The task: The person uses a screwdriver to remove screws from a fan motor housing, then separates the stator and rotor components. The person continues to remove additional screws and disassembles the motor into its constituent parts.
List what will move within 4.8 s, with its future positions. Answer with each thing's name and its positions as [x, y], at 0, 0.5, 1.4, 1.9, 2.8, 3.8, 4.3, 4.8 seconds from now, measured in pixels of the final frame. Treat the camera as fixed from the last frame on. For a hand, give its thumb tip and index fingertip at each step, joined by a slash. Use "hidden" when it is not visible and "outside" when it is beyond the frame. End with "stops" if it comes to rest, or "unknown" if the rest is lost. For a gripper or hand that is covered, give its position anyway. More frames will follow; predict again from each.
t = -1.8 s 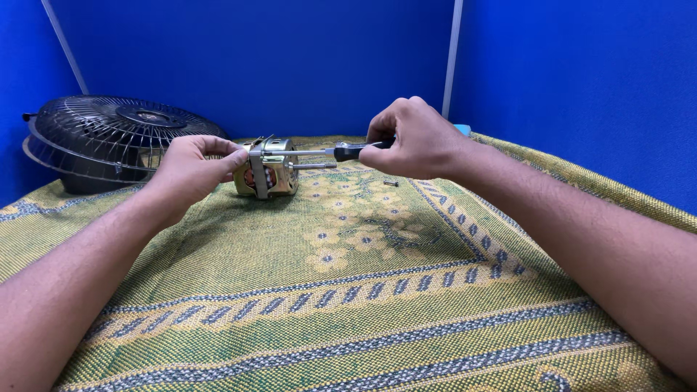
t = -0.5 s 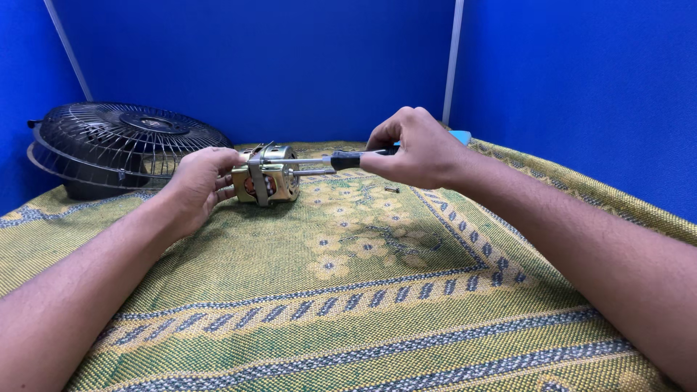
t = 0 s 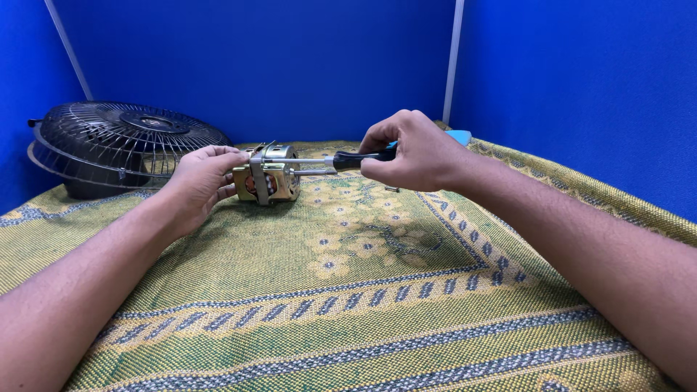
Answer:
black-handled screwdriver: [347, 161] [347, 160] [354, 162] [363, 155] [384, 224] stops
metal fan motor: [267, 174] [267, 174] [268, 173] [267, 174] [267, 174] [277, 171] [281, 161] [281, 161]
small metal screw: [260, 161] [260, 161] [264, 160] [270, 183] [281, 222] [284, 230] [280, 242] [273, 230]
left hand: [245, 158]/[241, 160] [245, 153]/[242, 161] [253, 163]/[246, 169] [226, 155]/[226, 160] [260, 213]/[255, 217] [265, 212]/[240, 209] [253, 210]/[239, 212] [271, 212]/[266, 219]
right hand: [373, 168]/[370, 162] [368, 166]/[375, 157] [381, 178]/[384, 157] [391, 169]/[390, 154] [338, 207]/[334, 191] [295, 230]/[294, 226] [293, 223]/[294, 220] [284, 236]/[281, 229]

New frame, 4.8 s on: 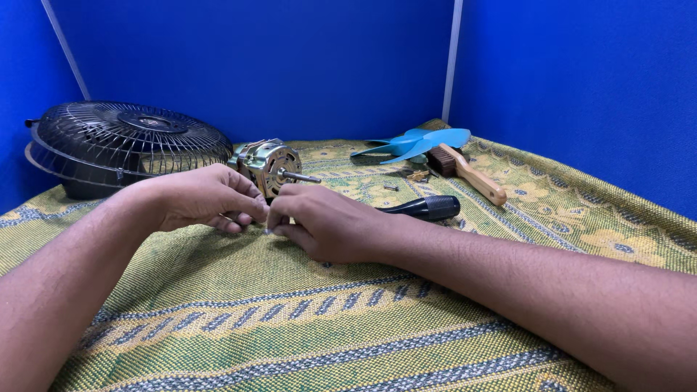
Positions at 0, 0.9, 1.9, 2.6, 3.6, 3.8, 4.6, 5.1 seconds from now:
small metal screw: [268, 230] [305, 183] [303, 181] stops
left hand: [266, 212]/[262, 218] [294, 187]/[298, 184] [295, 185]/[300, 178] [291, 178]/[300, 179] [298, 182]/[301, 182] [298, 176]/[299, 177] [298, 178]/[300, 185] [295, 169]/[297, 193]
right hand: [279, 235]/[276, 228] [308, 181]/[312, 179] [307, 180]/[309, 178] [310, 177]/[310, 176] [312, 178]/[311, 185] stops

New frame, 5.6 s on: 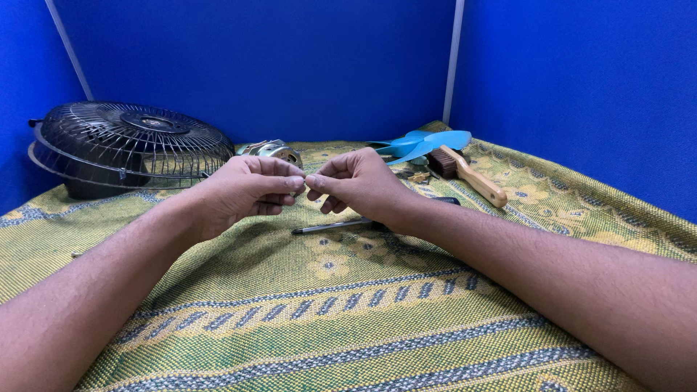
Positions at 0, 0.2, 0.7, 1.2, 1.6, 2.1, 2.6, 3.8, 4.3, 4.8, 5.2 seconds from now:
black-handled screwdriver: [374, 222] [374, 222] [374, 222] [374, 222] [374, 222] [374, 222] [374, 222] [374, 219] [370, 189] [353, 148] [351, 157]
metal fan motor: [270, 154] [270, 154] [270, 154] [270, 154] [270, 154] [270, 154] [270, 154] [265, 171] [245, 179] [249, 186] [254, 182]
small metal screw: [305, 180] [303, 178] [302, 179] hidden hidden hidden [313, 181] hidden hidden [388, 189] [388, 189]
left hand: [297, 179]/[301, 184] [294, 167]/[299, 190] [296, 174]/[298, 195] [297, 177]/[299, 188] [296, 175]/[298, 195] [295, 179]/[300, 182] [301, 187]/[304, 184] [249, 159]/[240, 149] [260, 184]/[199, 152] [267, 190]/[224, 166] [269, 188]/[225, 167]
right hand: [311, 181]/[313, 188] [311, 180]/[313, 188] [310, 181]/[311, 189] [309, 180]/[312, 187] [309, 180]/[313, 189] [308, 181]/[313, 189] [324, 188]/[328, 188] [395, 234]/[399, 218] [380, 201]/[377, 205] [367, 158]/[361, 150] [366, 169]/[361, 156]

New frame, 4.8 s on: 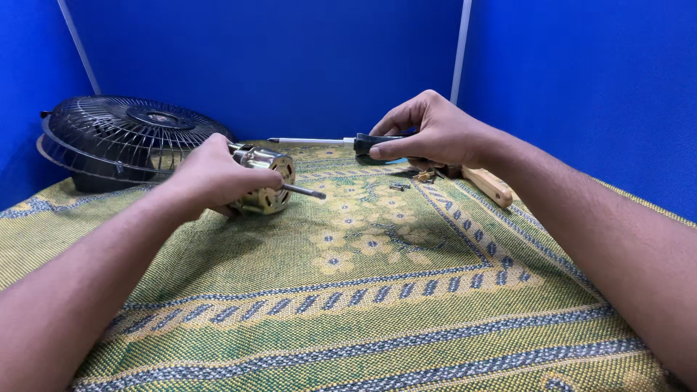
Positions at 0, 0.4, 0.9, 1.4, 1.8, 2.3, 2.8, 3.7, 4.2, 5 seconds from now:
black-handled screwdriver: [366, 144] [363, 153] [351, 160] [347, 160] [348, 161] [347, 161] [342, 168] [343, 168] [347, 163] [345, 160]
left hand: [277, 185]/[235, 161] [279, 183]/[236, 161] [237, 174]/[238, 165] [238, 175]/[235, 167] [238, 174]/[235, 168] [240, 173]/[237, 166] [236, 172]/[228, 156] [245, 170]/[240, 152] stops
right hand: [378, 155]/[372, 147] [377, 166]/[372, 152] [366, 170]/[366, 157] [362, 170]/[360, 158] [363, 169]/[361, 157] [354, 173]/[350, 160] [355, 164]/[354, 186] [354, 157]/[355, 187] [358, 152]/[371, 180] [362, 168]/[363, 164]

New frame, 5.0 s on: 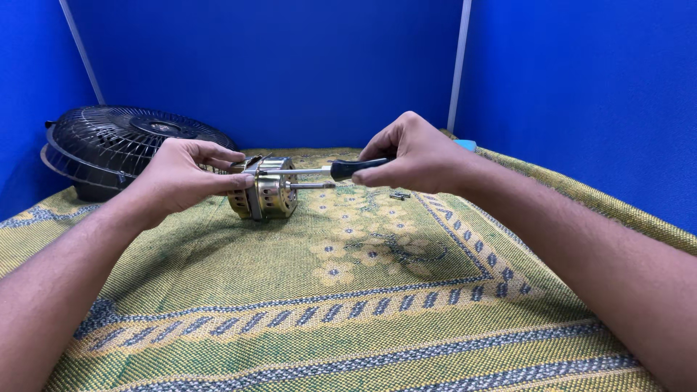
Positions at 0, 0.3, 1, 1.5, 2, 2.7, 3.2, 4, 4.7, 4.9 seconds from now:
left hand: [248, 183]/[240, 163] [244, 183]/[239, 165] [236, 167]/[241, 158] [237, 168]/[243, 160] [236, 165]/[242, 160] [239, 168]/[242, 159] [235, 163]/[241, 160] [236, 163]/[242, 161] [237, 162]/[243, 158] [238, 169]/[244, 158]
right hand: [362, 178]/[363, 173] [369, 176]/[377, 186] [368, 174]/[371, 172] [377, 171]/[381, 177] [375, 181]/[372, 169] [372, 176]/[371, 171] [374, 184]/[362, 165] [371, 185]/[367, 165] [372, 185]/[375, 168] [372, 181]/[377, 174]

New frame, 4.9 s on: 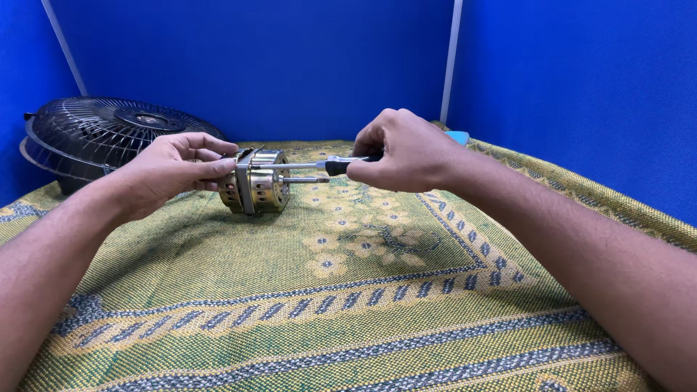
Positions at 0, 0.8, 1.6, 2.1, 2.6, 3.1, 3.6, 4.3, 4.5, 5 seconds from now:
black-handled screwdriver: [340, 166] [339, 165] [340, 168] [340, 167] [339, 168] [353, 165] [365, 177] [381, 231] stops
small metal screw: [257, 167] [257, 167] [258, 168] [260, 167] [259, 167] [268, 172] [300, 223] [319, 191] [325, 181] [314, 151]
left hand: [228, 164]/[234, 153] [224, 158]/[234, 153] [227, 165]/[235, 154] [227, 176]/[227, 171] [227, 177]/[227, 168] [231, 187]/[227, 172] [226, 173]/[225, 175] [280, 183]/[277, 188] [293, 171]/[293, 177] [300, 152]/[308, 158]
right hand: [364, 175]/[369, 168] [367, 173]/[375, 172] [363, 181]/[370, 167] [368, 183]/[369, 167] [366, 183]/[368, 167] [381, 181]/[381, 165] [392, 192]/[389, 178] [318, 228]/[307, 224] [323, 188]/[324, 185] [324, 156]/[320, 151]

